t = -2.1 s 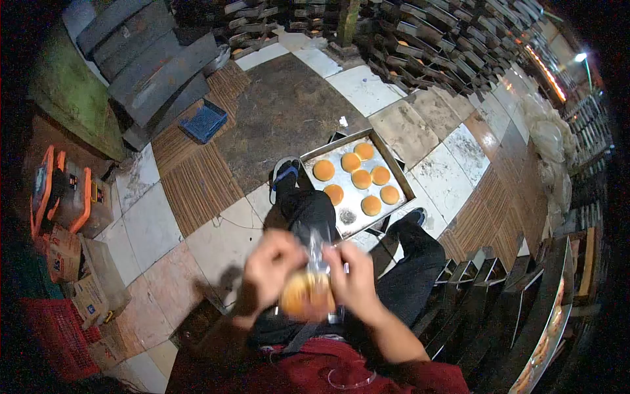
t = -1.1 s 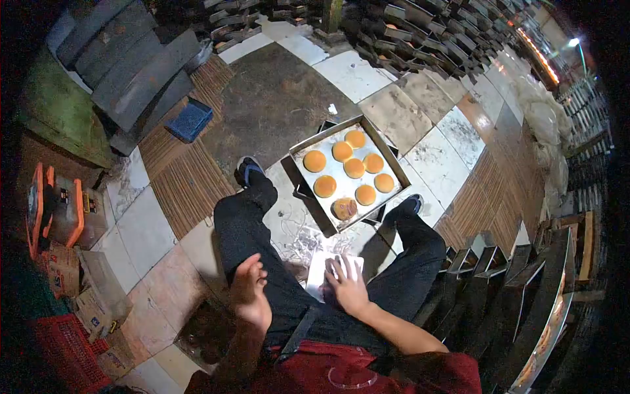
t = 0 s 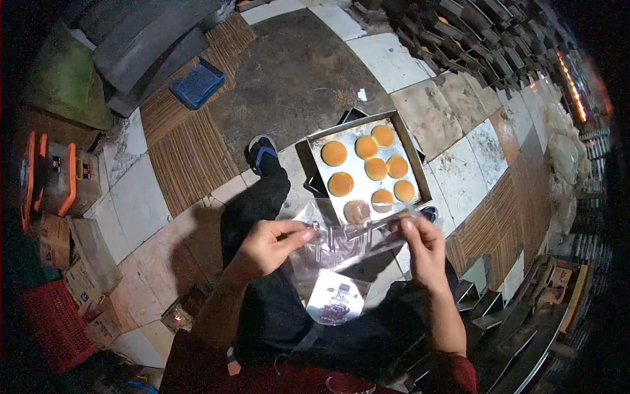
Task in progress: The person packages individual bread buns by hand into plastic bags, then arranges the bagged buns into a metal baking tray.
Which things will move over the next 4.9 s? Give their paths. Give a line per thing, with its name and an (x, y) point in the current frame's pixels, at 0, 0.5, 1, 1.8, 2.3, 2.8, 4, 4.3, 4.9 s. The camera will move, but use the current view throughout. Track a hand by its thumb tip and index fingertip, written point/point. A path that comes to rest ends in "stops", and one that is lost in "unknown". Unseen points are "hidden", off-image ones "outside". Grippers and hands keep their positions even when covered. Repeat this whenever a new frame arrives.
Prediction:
round bread bun: (341, 184) (339, 188) (400, 150) (411, 320) (326, 248) (305, 233) (300, 283) (308, 298) (311, 277)
clear printed plastic bag: (340, 243) (293, 195) (334, 188) (383, 252) (323, 230) (310, 215) (307, 269) (311, 284) (309, 274)
left hand: (307, 234)/(313, 238) (291, 148)/(295, 153) (317, 176)/(320, 170) (368, 352)/(376, 293) (296, 245)/(332, 243) (221, 292)/(294, 254) (292, 286)/(286, 280) (304, 312)/(301, 308) (272, 312)/(267, 320)
right hand: (404, 225)/(394, 229) (343, 175)/(350, 182) (421, 143)/(401, 137) outside/(450, 362) (319, 333)/(316, 323) (333, 349)/(341, 340) (319, 287)/(316, 291) (332, 325)/(331, 323) (339, 313)/(340, 320)

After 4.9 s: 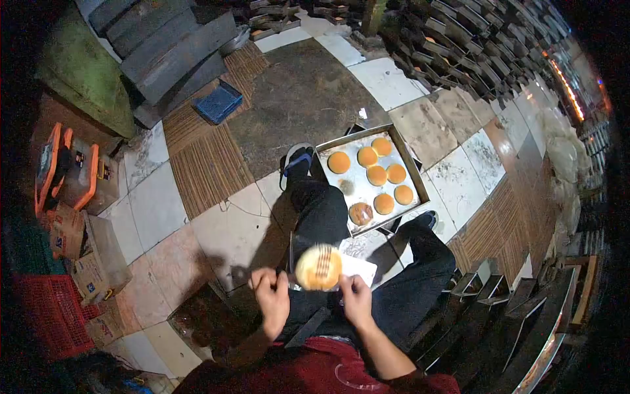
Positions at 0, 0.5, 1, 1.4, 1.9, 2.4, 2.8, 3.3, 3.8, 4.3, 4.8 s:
round bread bun: (319, 267) (362, 197) (366, 189) (366, 189) (366, 189) (351, 181) (350, 184) stops
clear printed plastic bag: (317, 267) (362, 197) (366, 189) (366, 189) (366, 189) (351, 181) (350, 184) stops
round bread bun: (339, 163) (339, 163) (339, 163) (339, 163) (339, 163) (339, 163) (334, 167) (402, 179) (423, 230) (330, 231) (309, 221)
clear printed plastic bag: hidden hidden (344, 275) (360, 252) (348, 191) (283, 148) (306, 154) (356, 189) (405, 240) (329, 231) (318, 230)
left hand: (282, 274)/(277, 282) (259, 275)/(265, 268) (309, 266)/(315, 259) (293, 243)/(326, 259) (322, 177)/(321, 175) (286, 134)/(287, 142) (299, 128)/(302, 137) (351, 172)/(350, 172) (401, 294)/(393, 236) (303, 209)/(334, 214) (251, 195)/(295, 181)
right hand: (343, 277)/(345, 287) (382, 198)/(404, 184) (345, 291)/(347, 274) (368, 265)/(370, 260) (423, 150)/(411, 147) (360, 175)/(366, 180) (325, 166)/(334, 161) (407, 175)/(408, 165) (438, 300)/(434, 227) (324, 287)/(323, 275) (340, 295)/(351, 292)

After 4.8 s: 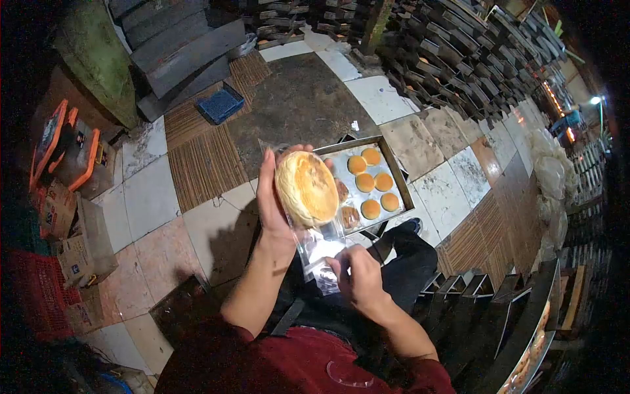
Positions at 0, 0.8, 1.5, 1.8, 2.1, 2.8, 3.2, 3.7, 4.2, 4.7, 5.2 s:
round bread bun: (307, 189) (300, 180) (305, 279) (314, 269) (305, 309) (346, 236) (329, 164) stops
clear printed plastic bag: (312, 209) (304, 194) (307, 270) (321, 271) (308, 303) (346, 236) (329, 164) stops
left hand: (265, 154)/(301, 147) (268, 150)/(296, 151) (264, 237)/(261, 235) (294, 243)/(289, 242) (314, 265)/(309, 263) (257, 248)/(267, 237) (266, 249)/(265, 239) (313, 236)/(317, 233) (344, 222)/(335, 224) (338, 265)/(337, 259) (330, 237)/(326, 232)
right hand: (331, 261)/(342, 256) (319, 323)/(327, 314) (312, 258)/(319, 251) (338, 249)/(341, 249) (326, 268)/(326, 263) (340, 234)/(365, 205) (351, 226)/(354, 219) (333, 274)/(334, 262) (330, 276)/(333, 272) (353, 273)/(350, 263) (344, 276)/(340, 265)

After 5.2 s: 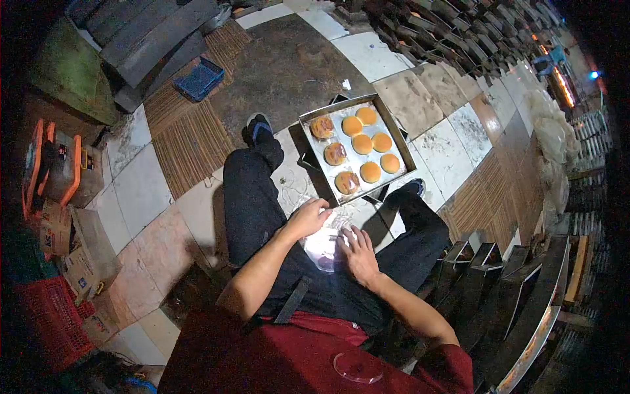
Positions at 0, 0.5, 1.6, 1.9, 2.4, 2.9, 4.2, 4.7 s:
round bread bun: (370, 172) (370, 172) (370, 172) (370, 172) (370, 172) (361, 169) (327, 165) (297, 152)
clear printed plastic bag: hidden (332, 246) (335, 209) (340, 184) (326, 154) (326, 150) (321, 171) (303, 171)
left hand: (330, 213)/(325, 206) (331, 207)/(329, 204) (337, 173)/(340, 170) (332, 146)/(339, 145) (312, 129)/(309, 136) (308, 120)/(312, 130) (281, 140)/(332, 149) (239, 130)/(302, 111)
right hand: (348, 253)/(343, 242) (339, 270)/(336, 264) (334, 206)/(334, 202) (382, 144)/(380, 147) (401, 123)/(392, 129) (360, 164)/(372, 168) (315, 256)/(320, 216) (337, 249)/(339, 237)

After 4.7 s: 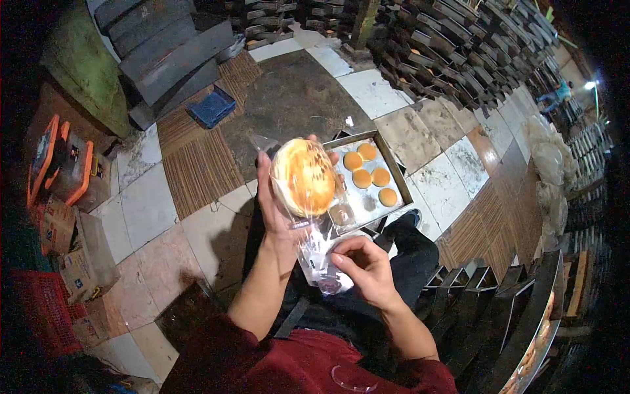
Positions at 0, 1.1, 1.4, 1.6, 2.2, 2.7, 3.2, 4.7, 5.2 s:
round bread bun: (303, 177) (287, 169) (327, 258) (307, 278) (310, 316) (295, 270) (366, 204) stops
clear printed plastic bag: (307, 197) (290, 185) (323, 254) (308, 268) (316, 308) (295, 271) (366, 204) stops
clear printed plastic bag: hidden hidden hidden hidden hidden hidden hidden (341, 235) (349, 170)
left hand: (259, 154)/(309, 142) (257, 165)/(292, 154) outside/(373, 380) (248, 231)/(244, 229) (317, 279)/(312, 276) (272, 262)/(274, 269) (256, 253)/(265, 245) (324, 226)/(329, 215) (324, 161)/(311, 165)
right hand: (334, 261)/(337, 251) (341, 312)/(343, 279) (336, 237)/(333, 224) (312, 261)/(321, 250) (338, 270)/(339, 269) (327, 272)/(340, 261) (377, 233)/(383, 224) (380, 214)/(379, 209) (419, 146)/(417, 153)

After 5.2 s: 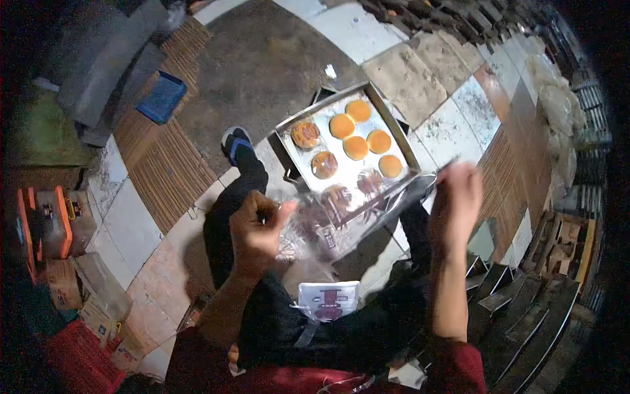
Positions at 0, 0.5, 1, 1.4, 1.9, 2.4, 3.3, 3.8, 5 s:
round bread bun: (390, 165) (393, 168) (394, 160) (360, 259) (280, 293) (249, 369) (290, 327) (298, 336) (294, 336)
clear printed plastic bag: (330, 225) (313, 174) (342, 173) (347, 272) (284, 320) (266, 388) (282, 347) (297, 335) (292, 340)
left hand: (289, 204)/(270, 214) (277, 164)/(276, 166) (299, 176)/(295, 170) (313, 257)/(276, 218) (226, 314)/(287, 284) outside/(199, 361) (235, 370)/(239, 350) (279, 329)/(280, 323) (269, 323)/(270, 322)
right hand: (451, 165)/(446, 174) (391, 161)/(400, 169) (416, 143)/(397, 142) (363, 300)/(368, 268) outside/(303, 392) (317, 391)/(320, 383) (303, 322)/(310, 302) (328, 315)/(323, 316) (318, 330)/(318, 329)

